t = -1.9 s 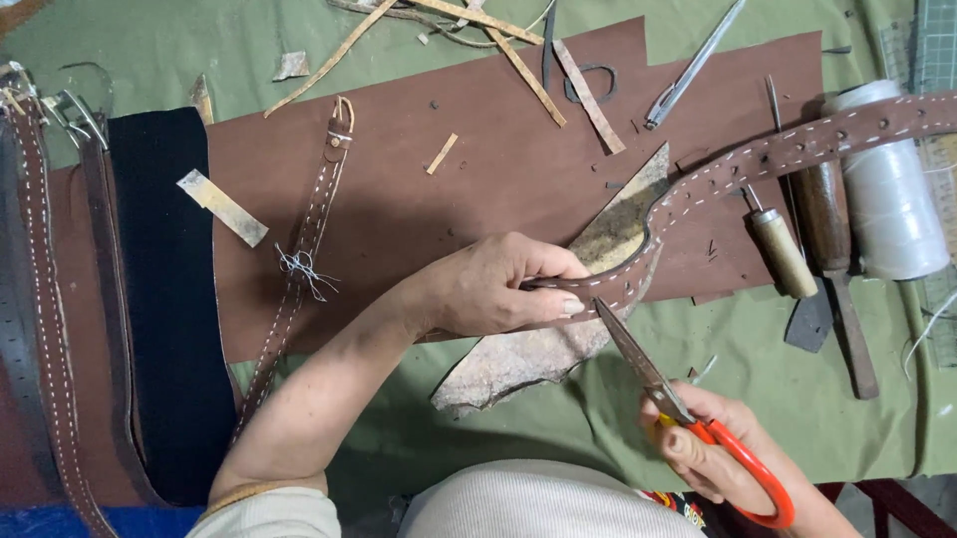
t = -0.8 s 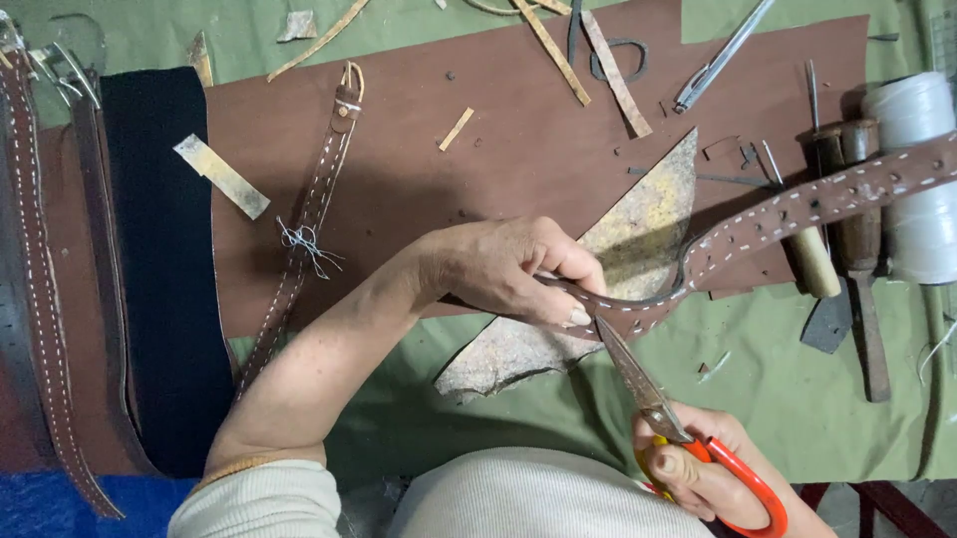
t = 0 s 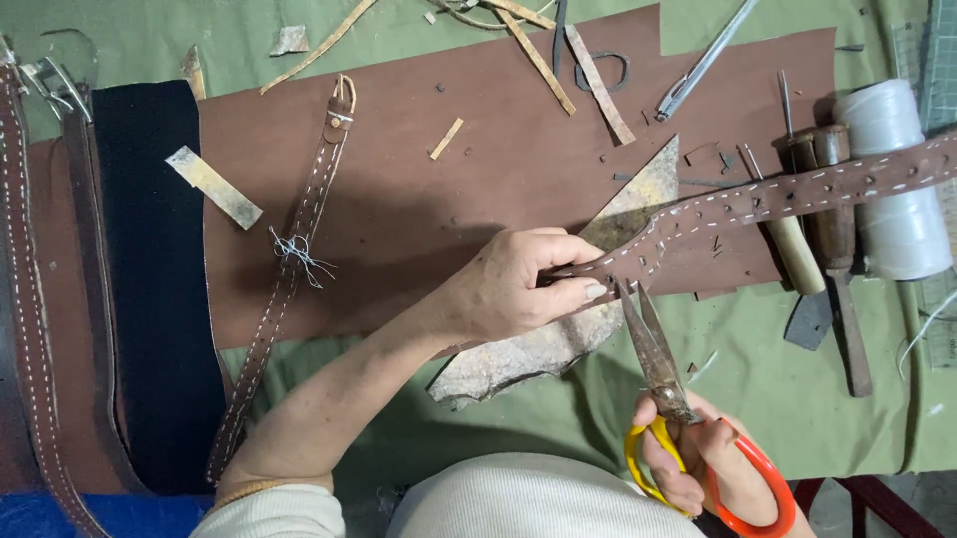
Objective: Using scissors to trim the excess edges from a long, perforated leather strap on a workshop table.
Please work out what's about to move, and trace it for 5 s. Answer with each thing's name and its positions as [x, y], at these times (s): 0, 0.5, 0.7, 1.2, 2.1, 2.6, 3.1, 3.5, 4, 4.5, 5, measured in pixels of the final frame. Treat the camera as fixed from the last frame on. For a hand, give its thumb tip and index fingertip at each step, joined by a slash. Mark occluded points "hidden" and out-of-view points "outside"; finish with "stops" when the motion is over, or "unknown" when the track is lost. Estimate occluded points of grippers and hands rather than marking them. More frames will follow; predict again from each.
scissors with red and yellow handles: [671, 402] [668, 394] [662, 396] [656, 418] [648, 443] [639, 443] [654, 422] [655, 417] [651, 420] [639, 436] [636, 432]
long perforated brown leather strap with white stitching: [724, 209] [723, 167] [724, 138] [731, 165] [723, 229] [722, 246] [721, 238] [720, 227] [720, 220] [719, 244] [722, 251]
left hand: [593, 284]/[557, 294] [601, 282]/[609, 253] [602, 279]/[611, 258] [600, 300]/[562, 308] [576, 335]/[564, 346] [576, 337]/[580, 346] [575, 309]/[596, 316] [590, 309]/[606, 311] [584, 310]/[588, 321] [562, 331]/[555, 344] [571, 334]/[581, 340]
right hand: [724, 424]/[632, 423] [718, 413]/[629, 414] [708, 420]/[628, 413] [667, 459]/[618, 427] [635, 478]/[624, 458] [619, 470]/[621, 475] [668, 447]/[627, 448] [672, 452]/[620, 437] [655, 459]/[611, 418] [637, 471]/[609, 460] [620, 463]/[615, 463]

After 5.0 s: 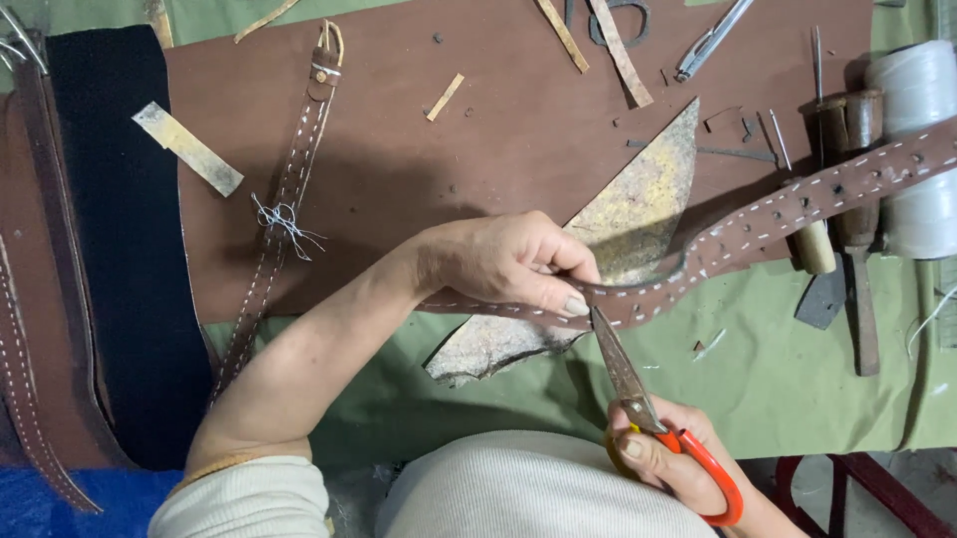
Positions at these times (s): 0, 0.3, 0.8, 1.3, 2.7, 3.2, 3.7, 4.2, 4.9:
scissors with red and yellow handles: [640, 412] [648, 400] [708, 371] [693, 324] [720, 341] [748, 232] [744, 266] [659, 379] [662, 374]
long perforated brown leather strap with white stitching: [751, 227] [750, 214] [744, 185] [755, 174] [745, 138] [746, 149] [721, 123] [720, 122] [714, 130]
left hand: [580, 314]/[590, 320] [599, 293]/[599, 301] [602, 282]/[605, 278] [616, 285]/[637, 271] [616, 268]/[620, 250] [619, 291]/[641, 266] [583, 272]/[590, 253] [586, 268]/[597, 251] [569, 273]/[577, 252]
right hand: [623, 444]/[617, 443] [636, 425]/[621, 431] [669, 430]/[709, 337] [649, 377]/[716, 289] [707, 326]/[720, 278] [691, 260]/[711, 216] [772, 286]/[697, 251] [766, 438]/[620, 361] [690, 402]/[641, 351]

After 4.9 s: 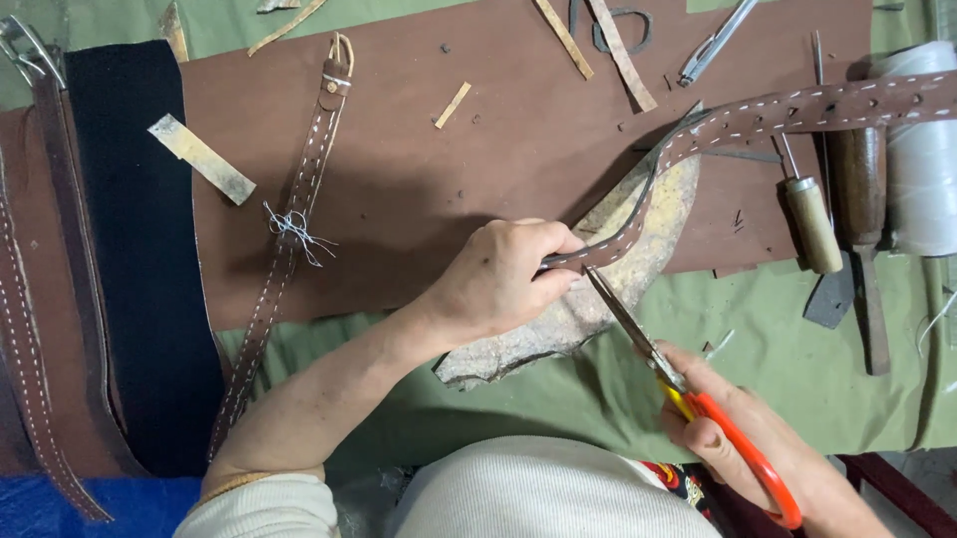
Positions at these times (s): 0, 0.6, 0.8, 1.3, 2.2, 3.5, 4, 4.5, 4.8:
scissors with red and yellow handles: [667, 372] [667, 384] [666, 380] [669, 383] [637, 384] [657, 394] [652, 392] [647, 378] [625, 356]
long perforated brown leather strap with white stitching: [712, 129] [727, 175] [725, 165] [725, 160] [724, 164] [731, 163] [727, 166] [730, 145] [729, 141]
left hand: [572, 272]/[579, 251] [565, 307]/[553, 306] [566, 304]/[544, 304] [556, 279]/[513, 283] [568, 270]/[553, 289] [579, 281]/[548, 311] [581, 284]/[545, 305] [578, 259]/[532, 274] [581, 234]/[540, 255]
right hand: [695, 399]/[645, 350] [748, 412]/[625, 376] [728, 437]/[622, 372] [713, 437]/[639, 368] [673, 405]/[597, 367] [691, 431]/[610, 378] [652, 406]/[616, 382] [627, 406]/[619, 390] [600, 377]/[603, 379]

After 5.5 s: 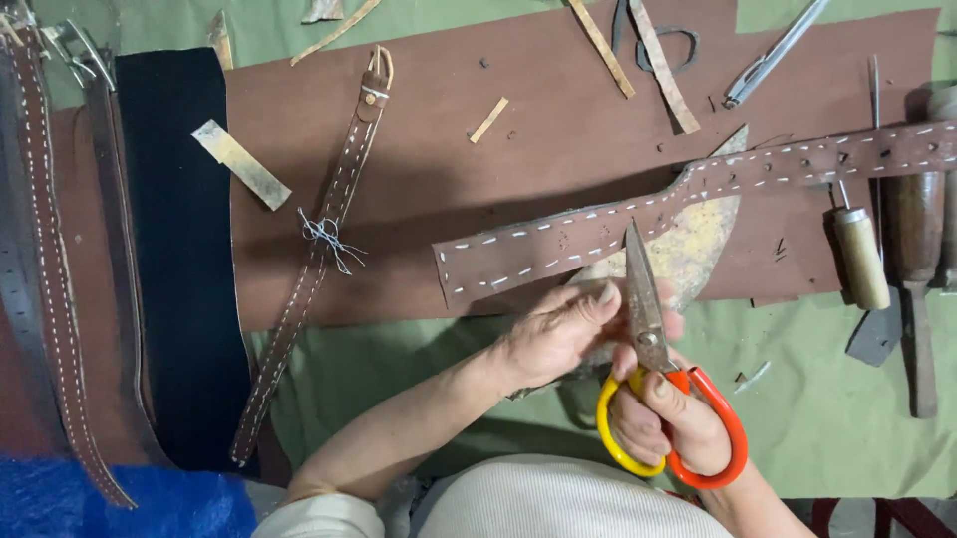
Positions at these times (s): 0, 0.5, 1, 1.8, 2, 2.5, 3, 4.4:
scissors with red and yellow handles: [652, 350] [645, 342] [646, 347] [661, 383] [665, 380] [670, 384] [656, 383] [648, 386]
long perforated brown leather strap with white stitching: [755, 169] [755, 169] [748, 167] [713, 180] [721, 199] [716, 196] [708, 197] [725, 212]
left hand: [618, 298]/[672, 303] [619, 292]/[666, 320] [587, 307]/[641, 293] [587, 248]/[607, 271] [591, 249]/[606, 274] [576, 243]/[596, 290] [578, 249]/[593, 265] [563, 285]/[595, 264]
right hand: [654, 381]/[617, 377] [647, 378]/[658, 299] [633, 381]/[610, 375] [771, 432]/[619, 408] [767, 429]/[624, 402] [779, 431]/[628, 411] [757, 422]/[617, 404] [639, 421]/[627, 376]

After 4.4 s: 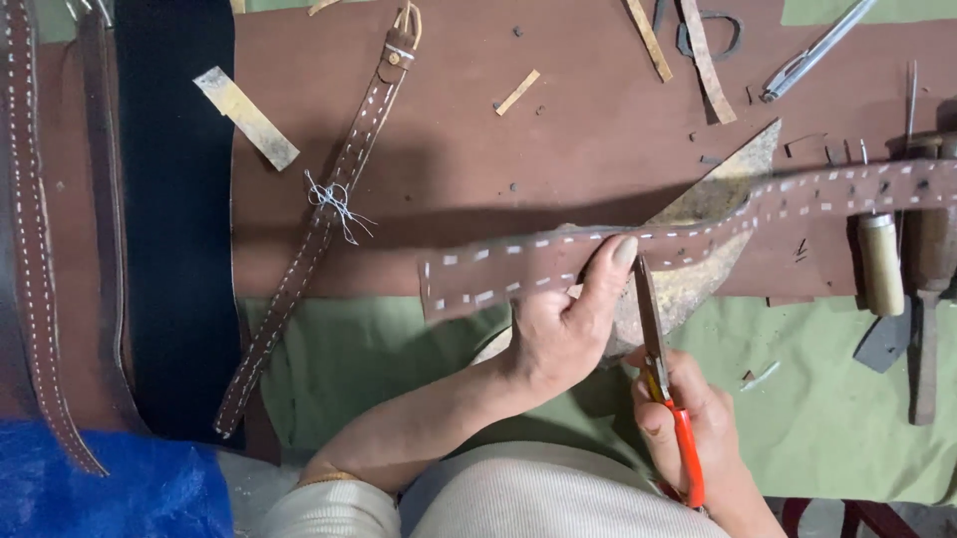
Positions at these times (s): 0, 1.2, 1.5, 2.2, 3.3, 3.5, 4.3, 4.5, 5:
scissors with red and yellow handles: [658, 377] [651, 334] [635, 318] [625, 307] [634, 368] [641, 358] [638, 351] [635, 349] [607, 331]
long perforated brown leather strap with white stitching: [763, 200] [797, 204] [798, 199] [807, 194] [753, 206] [754, 202] [766, 202] [798, 183] [788, 222]
left hand: [584, 267]/[618, 248] [619, 206]/[615, 256] [617, 186]/[619, 233] [599, 178]/[605, 225] [605, 219]/[625, 190] [614, 215]/[634, 213] [613, 222]/[637, 229] [615, 210]/[629, 210] [582, 222]/[598, 201]
right hand: [650, 411]/[634, 366] [630, 351]/[620, 356] [613, 338]/[604, 329] [601, 316]/[603, 332] [637, 395]/[600, 360] [634, 383]/[605, 353] [607, 369]/[604, 358] [600, 366]/[598, 366] [619, 341]/[578, 338]

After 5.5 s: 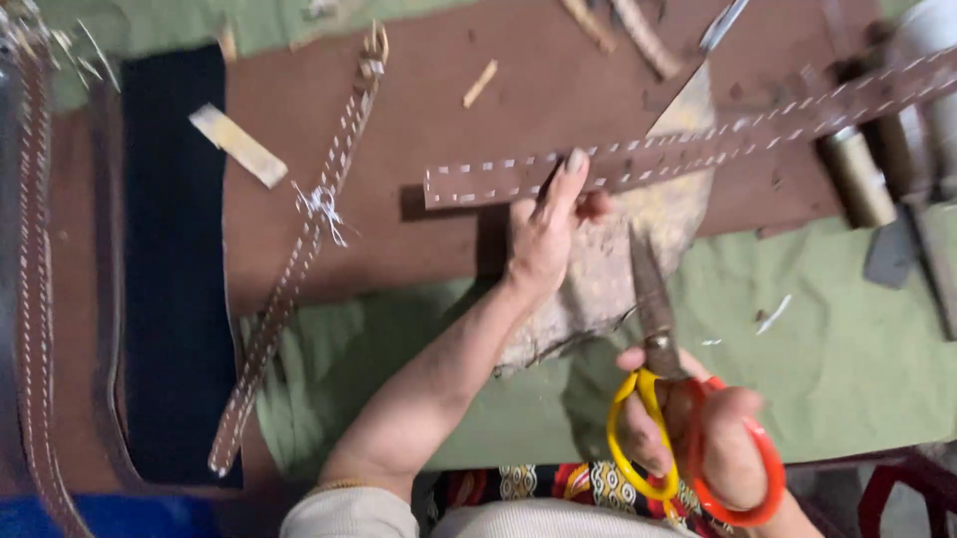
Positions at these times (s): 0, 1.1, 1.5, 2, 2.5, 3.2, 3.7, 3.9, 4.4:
scissors with red and yellow handles: [662, 356] [804, 167] [771, 165] [667, 344] [658, 331] [662, 332] [669, 334] stops
long perforated brown leather strap with white stitching: [727, 142] [732, 149] [691, 151] [659, 137] [675, 130] [681, 125] stops
left hand: [578, 167]/[594, 178] [657, 261]/[680, 223] [642, 257]/[617, 260] [620, 217]/[628, 207] [621, 224]/[628, 190] [625, 226]/[634, 216] [609, 216]/[619, 200] stops
right hand: [748, 398]/[620, 362] [742, 205]/[758, 165] [723, 188]/[734, 167] [735, 366]/[621, 359] [729, 345]/[613, 354] [725, 346]/[627, 346] [731, 346]/[631, 357] stops

